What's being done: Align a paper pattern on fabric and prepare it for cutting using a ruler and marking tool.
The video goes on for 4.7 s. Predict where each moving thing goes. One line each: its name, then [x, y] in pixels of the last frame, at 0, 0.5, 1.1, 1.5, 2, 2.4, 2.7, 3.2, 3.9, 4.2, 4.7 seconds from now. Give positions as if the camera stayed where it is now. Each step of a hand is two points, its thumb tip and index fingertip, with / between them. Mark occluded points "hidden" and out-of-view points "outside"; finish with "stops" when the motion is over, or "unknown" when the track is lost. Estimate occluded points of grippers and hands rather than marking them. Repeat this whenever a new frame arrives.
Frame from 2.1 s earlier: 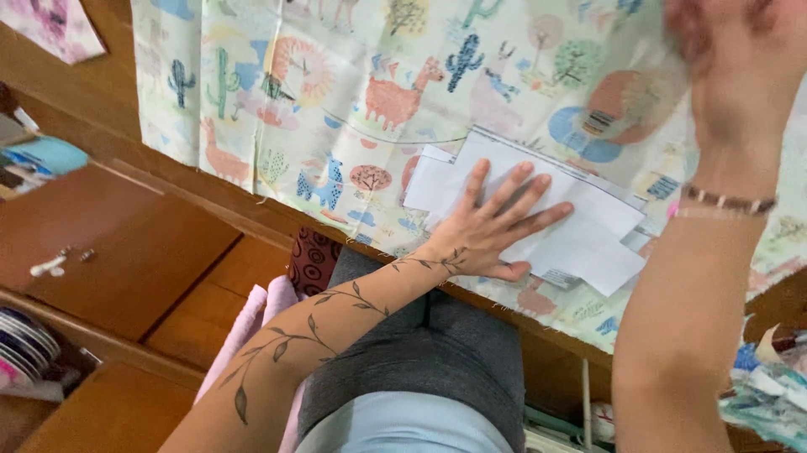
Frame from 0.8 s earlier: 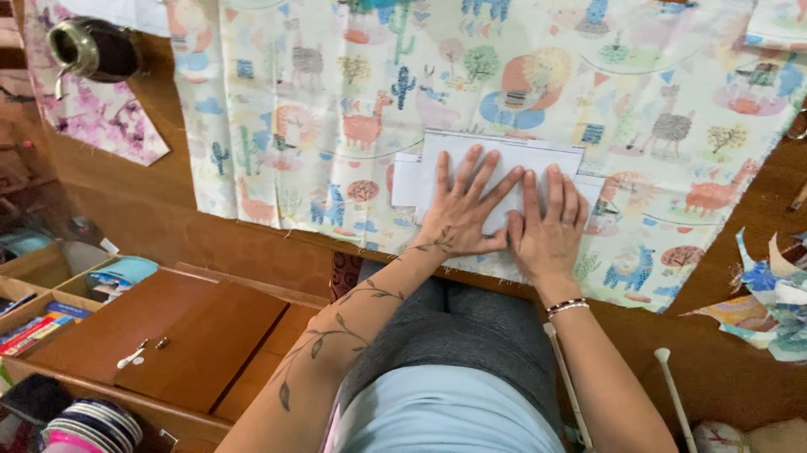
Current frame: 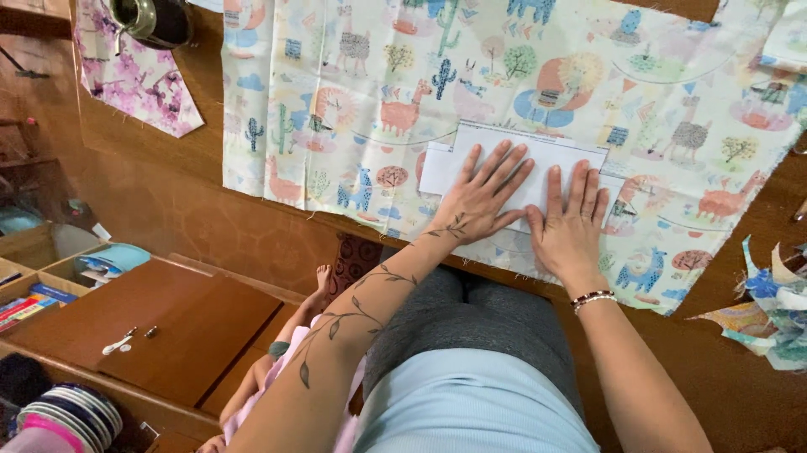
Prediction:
left hand: [528, 211]/[536, 162] [502, 203]/[525, 161] [485, 184]/[496, 171] [471, 189]/[491, 173] [469, 206]/[492, 174] [468, 207]/[498, 174] [524, 215]/[547, 190] [535, 218]/[552, 186] [516, 226]/[541, 183] [510, 231]/[540, 187] [474, 226]/[532, 190]
right hand: [526, 209]/[553, 168] [528, 211]/[556, 169] [531, 213]/[558, 170] [529, 215]/[558, 172] [529, 214]/[557, 173] [529, 215]/[557, 172] [530, 213]/[558, 171] [530, 213]/[558, 171] [519, 228]/[557, 171] [519, 232]/[558, 173] [537, 243]/[557, 176]

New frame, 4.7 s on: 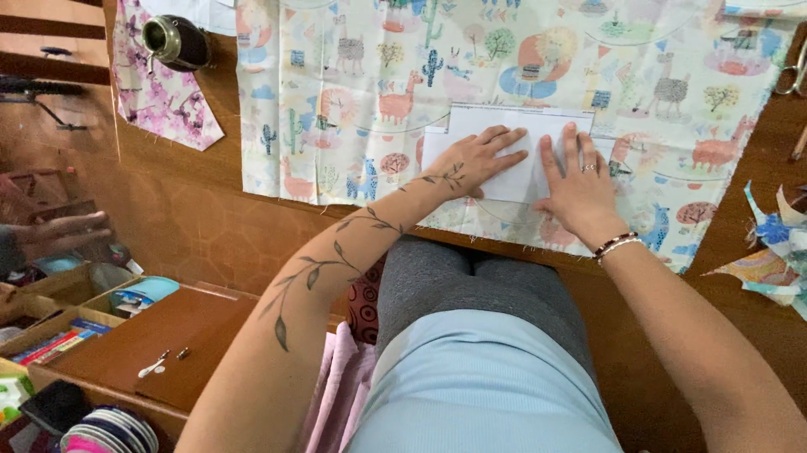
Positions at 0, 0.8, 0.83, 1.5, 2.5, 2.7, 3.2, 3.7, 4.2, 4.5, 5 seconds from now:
white paper pattern: [518, 155] [517, 156] [517, 156] [530, 150] [547, 152] stops
left hand: [472, 197]/[521, 153] [480, 199]/[531, 170] [489, 196]/[532, 170] [543, 192]/[571, 197] [544, 184]/[571, 193] [543, 185]/[573, 192] [541, 189]/[571, 190] [544, 185]/[572, 192] [537, 194]/[569, 190] [543, 186]/[572, 190] [544, 185]/[572, 189]
right hand: [535, 207]/[544, 139] [561, 199]/[559, 148] [561, 201]/[559, 148] [577, 194]/[607, 155] [587, 201]/[592, 207] [576, 198]/[574, 204] [512, 191]/[510, 198] [535, 201]/[535, 204] [523, 194]/[519, 204] [480, 190]/[479, 197] [459, 189]/[456, 200]

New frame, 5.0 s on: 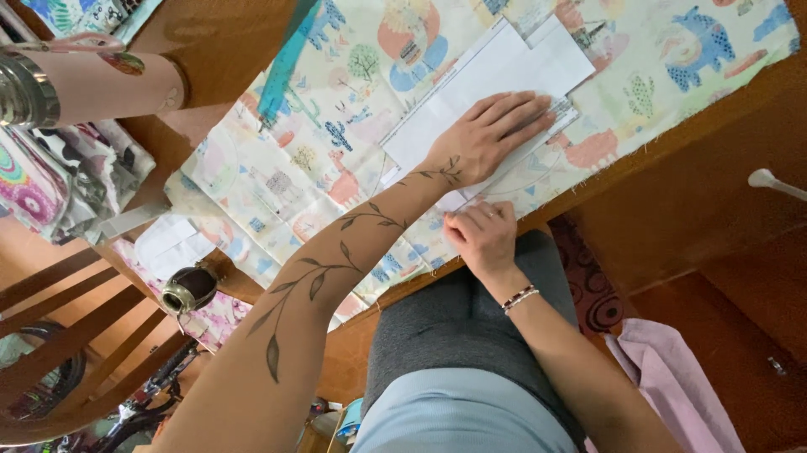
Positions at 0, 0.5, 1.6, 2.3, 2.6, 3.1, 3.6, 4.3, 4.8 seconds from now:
left hand: [518, 142]/[553, 117] [515, 142]/[549, 119] [507, 143]/[544, 117] [517, 137]/[548, 107] [515, 133]/[549, 98] [511, 130]/[540, 99] [515, 128]/[538, 100] [516, 125]/[541, 98] [511, 128]/[533, 102]
right hand: [450, 213]/[455, 227] [440, 225]/[437, 210] [506, 188]/[496, 180] [573, 71]/[582, 22] [585, 65]/[585, 34] [563, 94]/[555, 71] [559, 111]/[555, 53] [577, 61]/[577, 11] [534, 121]/[520, 91]

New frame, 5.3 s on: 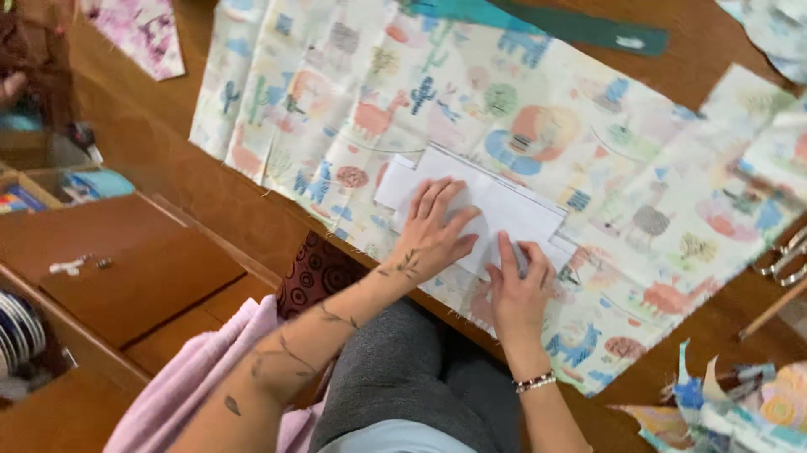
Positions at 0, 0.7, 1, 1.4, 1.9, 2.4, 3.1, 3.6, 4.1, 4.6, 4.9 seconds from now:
white paper pattern: [475, 219] [459, 214] [467, 208] [474, 211] [477, 211] [473, 212] [471, 209] [470, 209] [470, 209] [474, 208] [476, 210]
left hand: [475, 232]/[476, 210] [468, 238]/[461, 191] [477, 239]/[468, 191] [480, 239]/[468, 189] [482, 240]/[469, 189] [487, 244]/[467, 187] [488, 243]/[472, 189] [487, 242]/[471, 188] [488, 244]/[468, 188] [493, 251]/[470, 188] [494, 253]/[472, 187]
right hand: [488, 264]/[502, 237] [509, 192]/[518, 169] [494, 263]/[496, 240] [474, 276]/[506, 233] [477, 276]/[507, 233] [472, 277]/[502, 233] [522, 240]/[530, 217] [520, 236]/[532, 209] [521, 235]/[533, 207] [497, 261]/[504, 240] [488, 267]/[511, 230]

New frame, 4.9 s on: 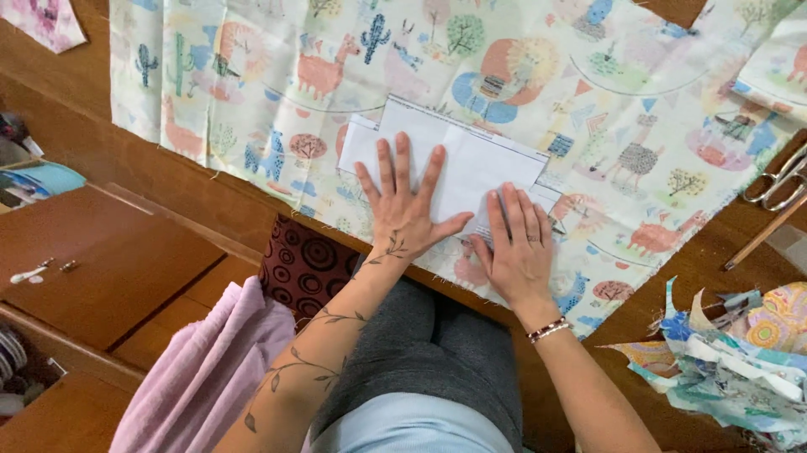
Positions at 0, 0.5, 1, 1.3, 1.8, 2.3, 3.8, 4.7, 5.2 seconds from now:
white paper pattern: [450, 174] [452, 174] [448, 172] [449, 174] [447, 172] [441, 173] [436, 177] [439, 178] [432, 175]
teal plastic ruler: outside outside outside outside outside outside outside outside [497, 42]
left hand: [474, 218]/[442, 149] [473, 217]/[438, 148] [465, 207]/[439, 150] [462, 206]/[452, 167] [487, 283]/[500, 248] [484, 233]/[490, 221] [487, 200]/[436, 143] [491, 201]/[440, 138] [484, 200]/[437, 134]
right hand: [469, 236]/[490, 193] [470, 232]/[495, 184] [492, 217]/[497, 179] [490, 220]/[495, 180] [487, 218]/[494, 181] [488, 221]/[493, 185] [492, 214]/[484, 183] unknown

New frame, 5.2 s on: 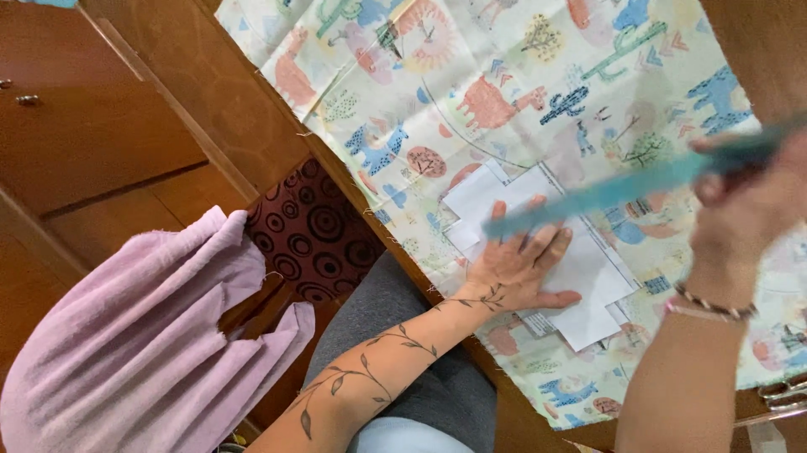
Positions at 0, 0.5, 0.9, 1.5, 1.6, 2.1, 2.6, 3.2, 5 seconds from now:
white paper pattern: [540, 254] [543, 249] [543, 248] [541, 245] [541, 246] [542, 246] [541, 246] [547, 255] [564, 262]
teal plastic ruler: [675, 171] [633, 90] [631, 81] [633, 84] [634, 85] [632, 85] [631, 85] [718, 167] hidden
left hand: [579, 304]/[572, 224] [584, 296]/[574, 224] [583, 296]/[573, 224] [582, 294]/[572, 225] [582, 295]/[573, 224] [582, 296]/[573, 226] [582, 295]/[572, 225] [589, 299]/[580, 226] [601, 315]/[592, 240]
right hand: [793, 141]/[744, 147] [680, 56]/[681, 39] [713, 22]/[679, 33] [712, 78]/[711, 37] [722, 59]/[716, 60] [728, 35]/[711, 70] [728, 42]/[714, 82] outside unknown

